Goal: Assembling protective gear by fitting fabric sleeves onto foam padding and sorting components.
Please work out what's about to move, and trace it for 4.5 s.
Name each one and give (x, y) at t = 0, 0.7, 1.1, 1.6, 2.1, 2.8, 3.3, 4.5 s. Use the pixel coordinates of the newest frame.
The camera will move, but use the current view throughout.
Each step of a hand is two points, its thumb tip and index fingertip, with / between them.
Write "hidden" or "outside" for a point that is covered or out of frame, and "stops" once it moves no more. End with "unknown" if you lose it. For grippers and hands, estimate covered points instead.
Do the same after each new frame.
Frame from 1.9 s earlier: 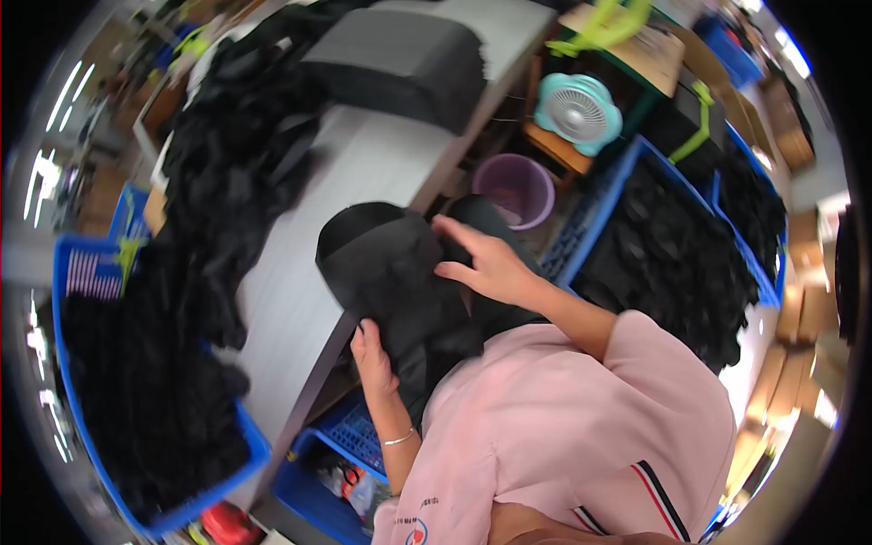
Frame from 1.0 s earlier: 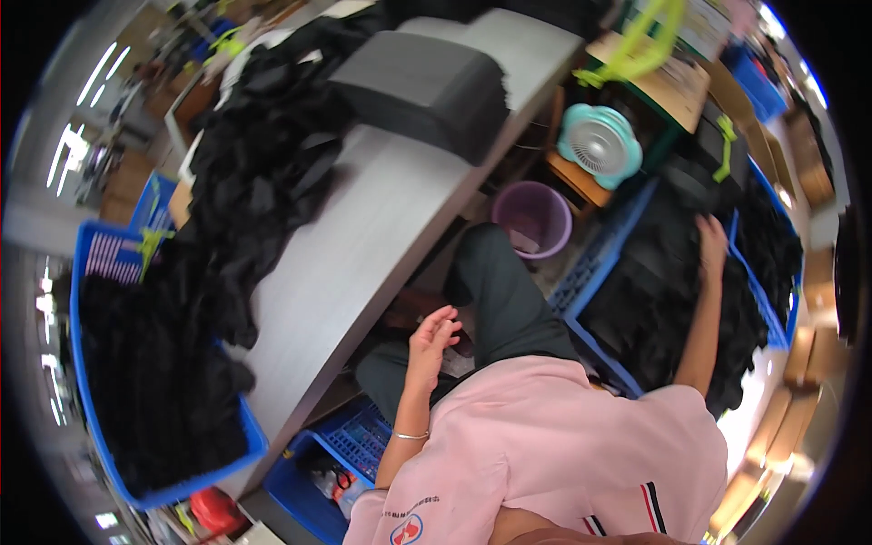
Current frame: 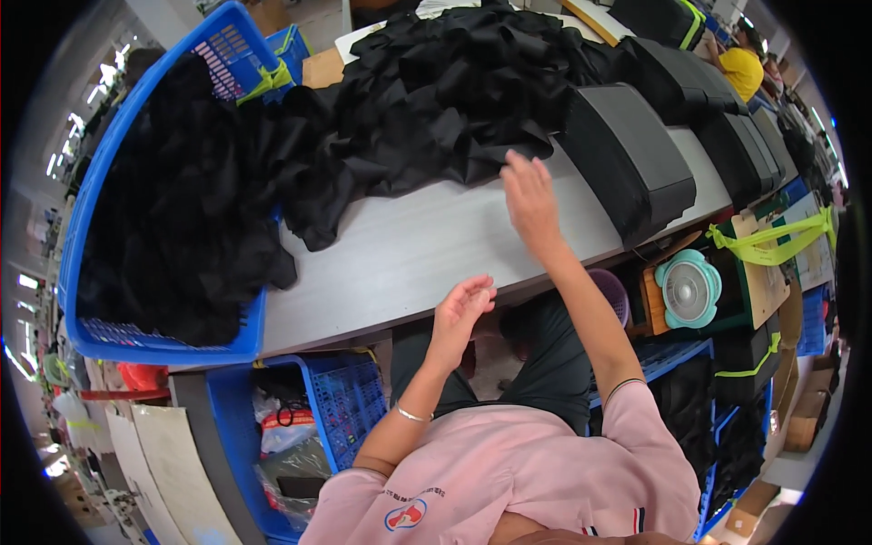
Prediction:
black fabric sleeve: (501, 147) (498, 225) (506, 273) (540, 310) (430, 311) (482, 363) (499, 355) (472, 360)
left hand: (484, 293)/(487, 278) (480, 269)/(480, 259) (548, 348)/(552, 342) (540, 342)/(547, 340) (382, 229)/(390, 230) (433, 297)/(454, 298) (428, 373)/(430, 380) (496, 321)/(498, 287)
right hand: (508, 190)/(505, 181) (508, 302)/(500, 287) (507, 304)/(505, 293) (508, 268)/(491, 268) (481, 389)/(482, 380) (509, 312)/(497, 308) (422, 357)/(422, 358) (535, 257)/(519, 255)

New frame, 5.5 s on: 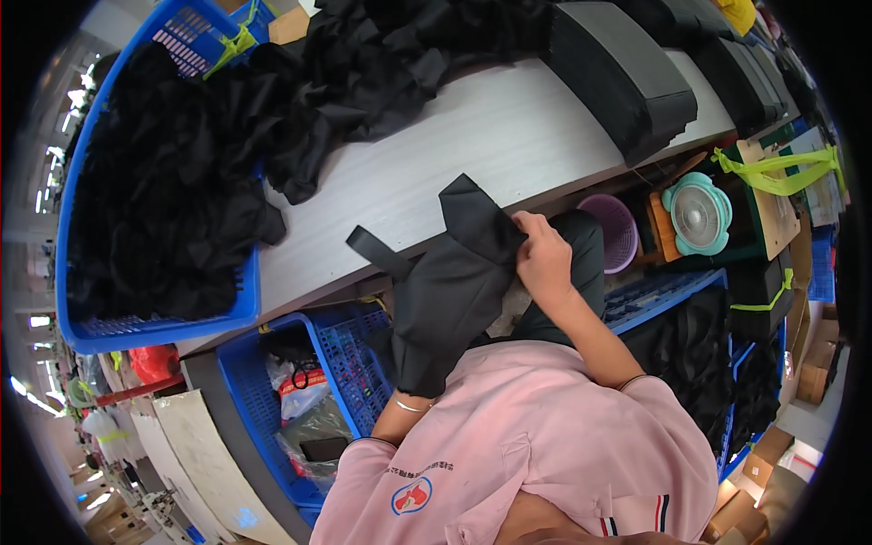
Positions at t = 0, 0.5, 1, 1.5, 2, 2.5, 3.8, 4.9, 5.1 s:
black fabric sleeve: (447, 286) (446, 300) (438, 257) (477, 148) (480, 130) (476, 140) stops
dark gray foam pad: hidden hidden hidden hidden hidden (623, 48) (634, 55) (515, 256) (517, 258)
left hand: (465, 315)/(471, 281) (467, 328)/(468, 299) (442, 291)/(438, 266) (425, 221)/(406, 200) (484, 199)/(479, 181) (432, 170)/(425, 160) (500, 204)/(496, 188) (530, 262)/(531, 239) (464, 233)/(450, 211)
right hand: (524, 233)/(518, 214) (502, 252)/(488, 235) (535, 208)/(533, 221) (523, 185)/(525, 179) (489, 208)/(497, 186) (521, 170)/(529, 165) (621, 79)/(629, 85) (541, 296)/(541, 265) (548, 289)/(543, 260)

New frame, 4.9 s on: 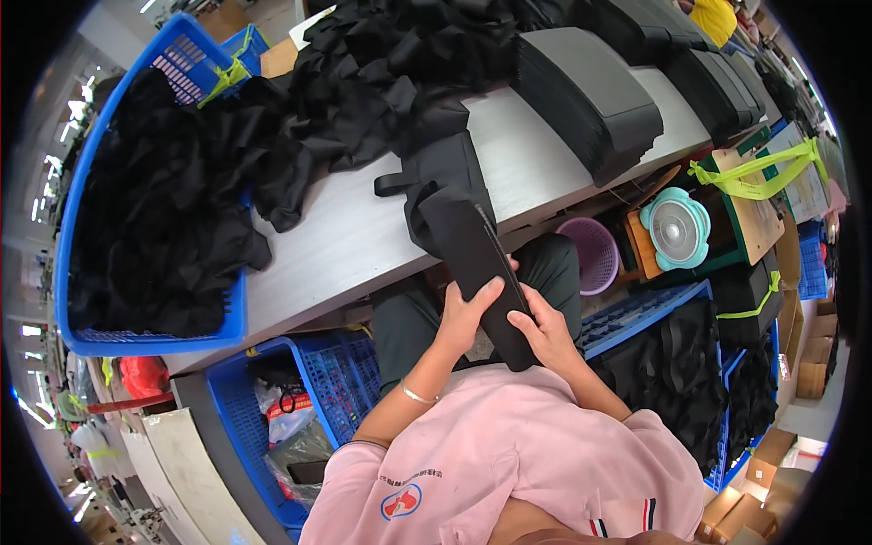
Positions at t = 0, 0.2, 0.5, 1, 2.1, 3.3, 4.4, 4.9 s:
black fabric sleeve: (443, 170) (443, 170) (447, 157) (481, 196) (498, 207) (462, 204) (468, 233) (484, 285)
left hand: (499, 282)/(500, 260) (436, 257)/(423, 236) (429, 230)/(433, 198) (490, 300)/(499, 266) (494, 279)/(494, 238) (431, 287)/(428, 257) (435, 278)/(443, 264) (441, 287)/(451, 276)
right hand: (513, 315)/(512, 286) (519, 308)/(514, 281) (514, 302)/(515, 269) (500, 235)/(497, 217) (519, 233)/(496, 225) (468, 265)/(456, 247) (461, 310)/(468, 309) (514, 278)/(502, 272)

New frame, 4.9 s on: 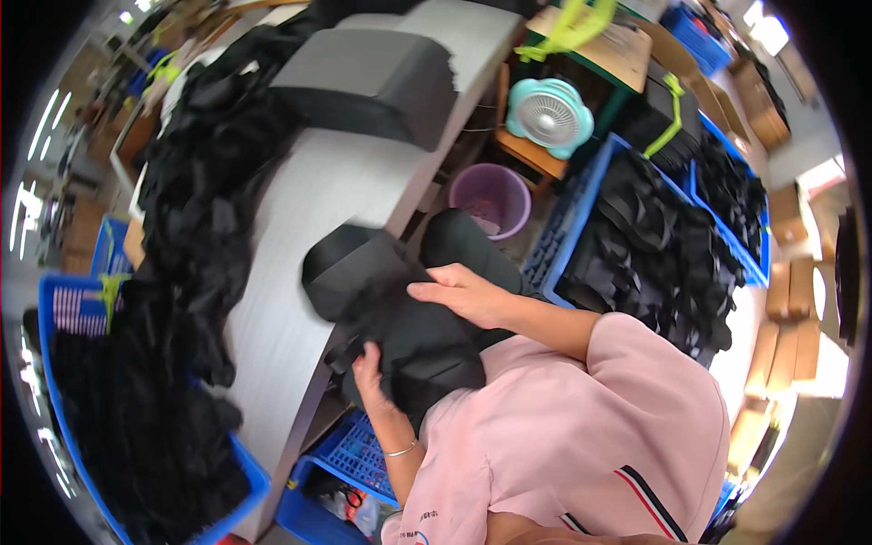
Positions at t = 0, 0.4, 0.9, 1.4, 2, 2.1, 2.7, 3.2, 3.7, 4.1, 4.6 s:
black fabric sleeve: (395, 320) (503, 259) (605, 258) hidden hidden hidden hidden hidden hidden hidden hidden
black fabric sleeve: hidden hidden hidden (215, 229) (258, 301) (274, 307) (306, 280) (362, 283) (333, 287) (335, 311) (376, 353)
left hand: (368, 344)/(373, 325) (423, 314)/(433, 300) (432, 316)/(437, 307) (233, 231)/(231, 240) (296, 311)/(296, 301) (336, 328)/(348, 319) (318, 330)/(309, 317) (449, 347)/(445, 331) (267, 292)/(281, 286) (292, 305)/(298, 304) (291, 332)/(303, 323)
right hand: (412, 298)/(402, 298) (534, 233)/(530, 233) (578, 280)/(593, 254) (577, 266)/(583, 255) (402, 287)/(388, 271) (382, 302)/(367, 290) (331, 324)/(319, 318) (304, 280)/(294, 265) (357, 343)/(339, 327) (365, 305)/(354, 263) (352, 305)/(347, 324)

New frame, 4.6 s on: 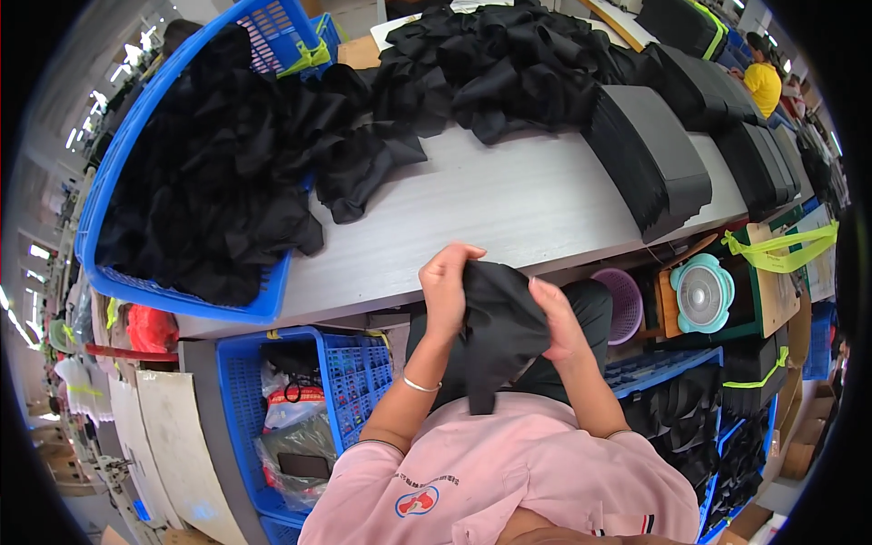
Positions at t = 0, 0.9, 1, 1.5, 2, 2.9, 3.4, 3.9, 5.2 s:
black fabric sleeve: (497, 324) (484, 299) (479, 305) (490, 320) (492, 303) (505, 300) (484, 236) (494, 192) (494, 192)
dark gray foam pad: hidden hidden hidden hidden hidden hidden (665, 132) (664, 132) (524, 293)
left hand: (464, 247)/(477, 250) (533, 299)/(535, 265) (529, 300)/(532, 267) (516, 313)/(522, 285) (520, 324)/(526, 299) (498, 341)/(506, 321) (466, 295)/(468, 281) (510, 295)/(500, 264) (494, 278)/(499, 264)
right hand: (533, 278)/(511, 285) (501, 334)/(496, 338) (540, 303)/(531, 308) (558, 275)/(537, 276) (543, 283)/(568, 241) (547, 277)/(560, 256) (560, 213)/(563, 202) (653, 156)/(660, 162) (551, 332)/(555, 311)

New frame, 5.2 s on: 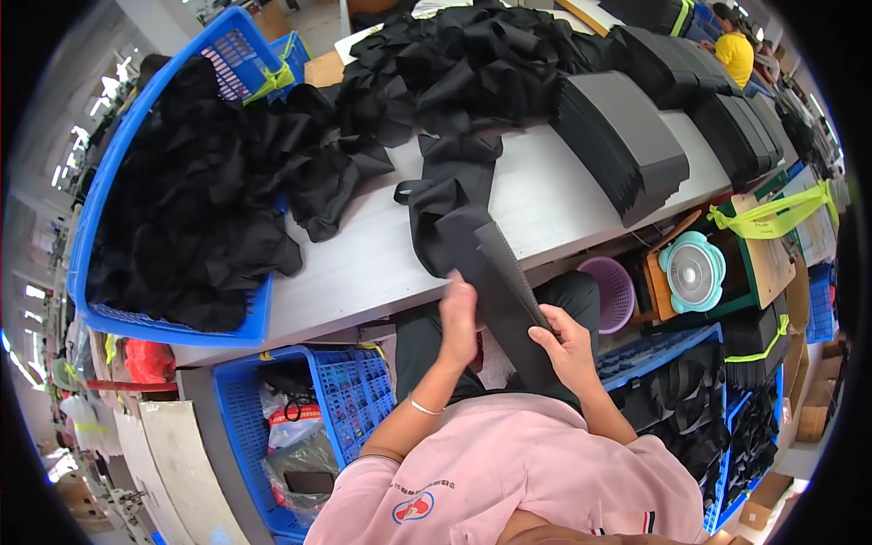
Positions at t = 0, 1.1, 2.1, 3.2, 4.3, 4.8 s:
black fabric sleeve: (450, 191) (487, 201) (506, 205) (548, 236) (582, 232) (551, 239)
dark gray foam pad: (499, 293) (519, 300) hidden hidden hidden hidden
left hand: (469, 281)/(475, 266) (465, 251)/(465, 239) (510, 287)/(520, 279) (513, 302)/(533, 254) (526, 299)/(542, 254) (506, 311)/(501, 266)
right hand: (534, 329)/(536, 307) (535, 317)/(536, 292) (496, 298)/(501, 292) (554, 263)/(541, 248) (562, 253)/(548, 244) (550, 254)/(531, 243)

